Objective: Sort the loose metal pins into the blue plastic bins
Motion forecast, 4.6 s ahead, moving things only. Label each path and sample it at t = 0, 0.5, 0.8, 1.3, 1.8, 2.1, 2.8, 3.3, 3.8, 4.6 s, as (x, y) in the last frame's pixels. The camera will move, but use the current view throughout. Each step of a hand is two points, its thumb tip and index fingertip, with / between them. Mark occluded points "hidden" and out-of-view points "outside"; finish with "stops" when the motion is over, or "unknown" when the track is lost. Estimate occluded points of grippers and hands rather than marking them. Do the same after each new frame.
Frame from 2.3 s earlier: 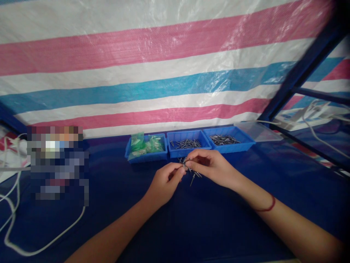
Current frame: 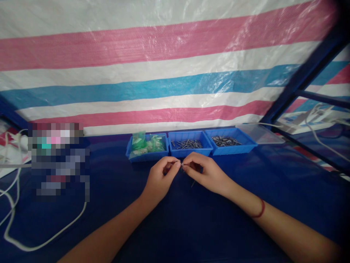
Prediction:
metal pin: (182, 165) (208, 139) hidden hidden hidden hidden hidden hidden hidden hidden
metal pin: hidden hidden hidden (186, 179) (179, 165) (180, 162) (180, 163) (197, 146) hidden hidden
left hand: (179, 165)/(180, 164) (189, 176)/(191, 174) (198, 193)/(202, 187) (185, 179)/(187, 177) (177, 164)/(176, 158) (178, 164)/(178, 162) (178, 164)/(178, 163) (183, 172)/(184, 165) (188, 178)/(189, 172) (179, 166)/(178, 158)
right hand: (184, 167)/(183, 170) (212, 139)/(210, 143) (229, 131)/(232, 129) (190, 164)/(188, 165) (184, 167)/(183, 172) (183, 165)/(182, 170) (183, 167)/(180, 168) (200, 148)/(199, 150) (212, 140)/(210, 141) (186, 164)/(184, 168)

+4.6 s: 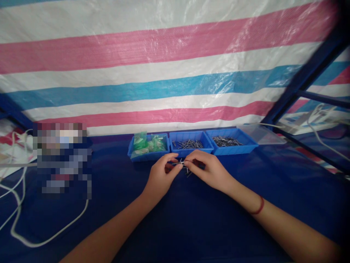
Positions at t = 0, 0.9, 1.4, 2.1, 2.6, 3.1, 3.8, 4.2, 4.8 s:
left hand: (180, 165)/(179, 158) (179, 163)/(180, 162) (180, 165)/(181, 164) (176, 168)/(176, 169) (182, 168)/(184, 168) (182, 168)/(183, 167) (178, 169)/(177, 167) (180, 168)/(182, 169) (180, 166)/(180, 163)
right hand: (187, 163)/(185, 167) (183, 168)/(182, 171) (187, 164)/(188, 165) (218, 137)/(215, 138) (186, 163)/(184, 164) (188, 162)/(185, 164) (227, 134)/(225, 135) (189, 167)/(185, 165) (185, 168)/(183, 173)

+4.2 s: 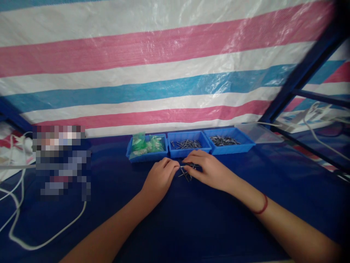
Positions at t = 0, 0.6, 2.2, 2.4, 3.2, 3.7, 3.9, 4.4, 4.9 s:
metal pin: hidden hidden (183, 169) (183, 161) (182, 163) (182, 159) (207, 133) hidden hidden
left hand: (178, 168)/(180, 169) (178, 165)/(178, 163) (179, 170)/(181, 171) (178, 167)/(180, 165) (182, 169)/(181, 169) (180, 168)/(179, 164) (184, 176)/(184, 169) (179, 171)/(179, 173) (181, 169)/(179, 161)
right hand: (187, 167)/(183, 165) (182, 167)/(180, 172) (219, 132)/(217, 133) (191, 158)/(188, 155) (186, 163)/(184, 164) (187, 162)/(185, 164) (211, 139)/(208, 140) (195, 157)/(192, 157) (185, 170)/(183, 174)

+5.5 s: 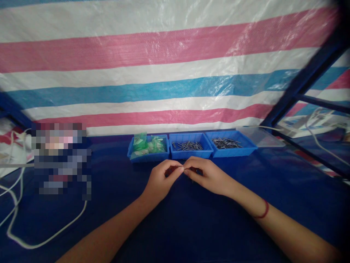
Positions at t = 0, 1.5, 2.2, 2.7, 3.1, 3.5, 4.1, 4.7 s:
metal pin: hidden (189, 173) (183, 163) (182, 165) (181, 167) (185, 163) hidden hidden
metal pin: hidden hidden hidden hidden hidden hidden (182, 173) (183, 165)
left hand: (182, 170)/(183, 169) (185, 177)/(192, 173) (179, 167)/(179, 163) (179, 165)/(179, 166) (179, 166)/(179, 166) (179, 166)/(179, 165) (182, 176)/(182, 173) (180, 167)/(182, 168)
right hand: (186, 172)/(182, 176) (197, 158)/(193, 160) (188, 165)/(185, 168) (184, 170)/(182, 174) (184, 170)/(181, 173) (186, 166)/(185, 166) (234, 133)/(232, 135) (186, 168)/(184, 168)

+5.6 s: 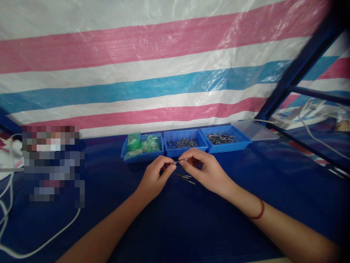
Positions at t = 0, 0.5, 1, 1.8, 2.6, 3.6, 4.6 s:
metal pin: (178, 161) (197, 136) hidden hidden hidden hidden hidden
metal pin: hidden hidden (182, 177) (177, 165) (176, 163) hidden hidden
left hand: (175, 167)/(175, 167) (180, 174)/(182, 166) (179, 175)/(179, 177) (175, 166)/(176, 164) (172, 165)/(174, 162) (175, 170)/(177, 170) (174, 166)/(175, 164)
right hand: (182, 162)/(181, 164) (203, 140)/(201, 142) (197, 148)/(194, 149) (178, 171)/(180, 179) (179, 166)/(177, 167) (195, 153)/(193, 153) (178, 173)/(176, 176)

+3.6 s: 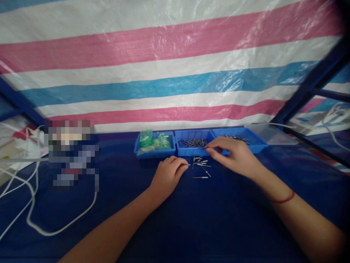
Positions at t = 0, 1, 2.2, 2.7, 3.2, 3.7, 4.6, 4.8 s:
metal pin: (201, 178) (201, 178) (201, 178) (197, 177) (189, 162) (190, 164) (211, 140) hidden
left hand: (187, 167)/(189, 168) (187, 163)/(188, 161) (205, 190)/(210, 182) (194, 176)/(198, 174) (188, 165)/(187, 154) (188, 163)/(188, 163) (192, 169)/(193, 166) (195, 176)/(200, 171)
right hand: (209, 151)/(206, 152) (192, 169)/(190, 172) (243, 127)/(244, 126) (204, 160)/(201, 161) (195, 168)/(191, 171) (192, 167)/(190, 172) (217, 138)/(214, 144) (237, 128)/(236, 133)

